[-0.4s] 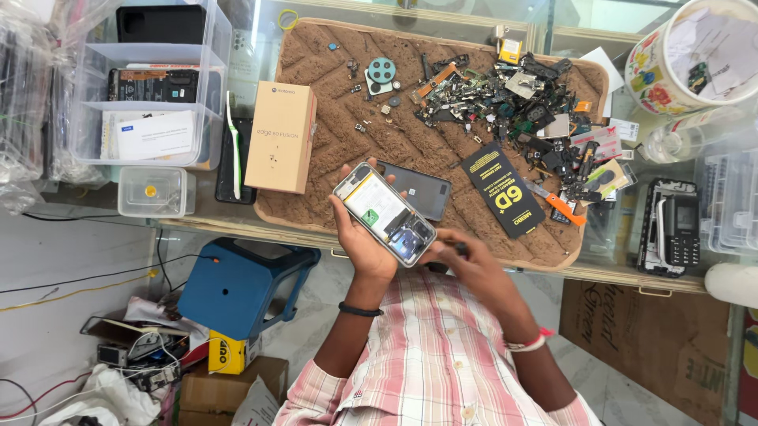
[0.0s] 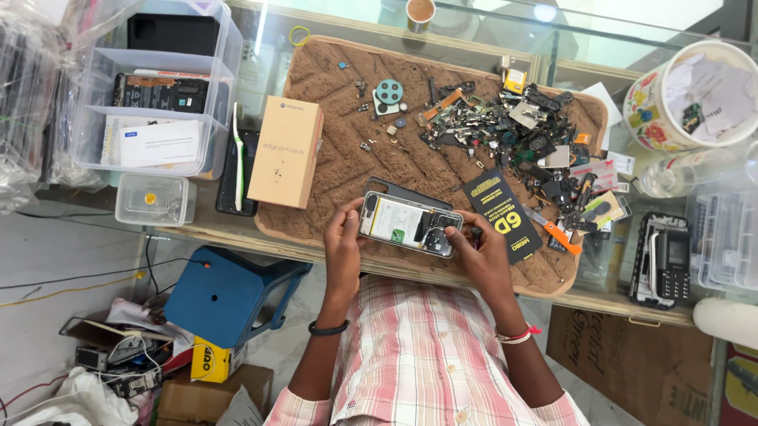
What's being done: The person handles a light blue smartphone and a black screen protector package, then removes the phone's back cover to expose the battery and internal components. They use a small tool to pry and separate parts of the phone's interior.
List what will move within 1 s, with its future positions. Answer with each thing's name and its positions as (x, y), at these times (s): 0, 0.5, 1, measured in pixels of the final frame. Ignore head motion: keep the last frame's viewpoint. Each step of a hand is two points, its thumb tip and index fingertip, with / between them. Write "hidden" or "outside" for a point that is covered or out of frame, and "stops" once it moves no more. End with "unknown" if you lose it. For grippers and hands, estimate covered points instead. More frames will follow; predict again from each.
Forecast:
left hand: (353, 211)/(365, 198) (365, 197)/(368, 183) (370, 203)/(368, 186)
right hand: (448, 231)/(451, 217) (458, 217)/(474, 198) (517, 219)/(513, 196)

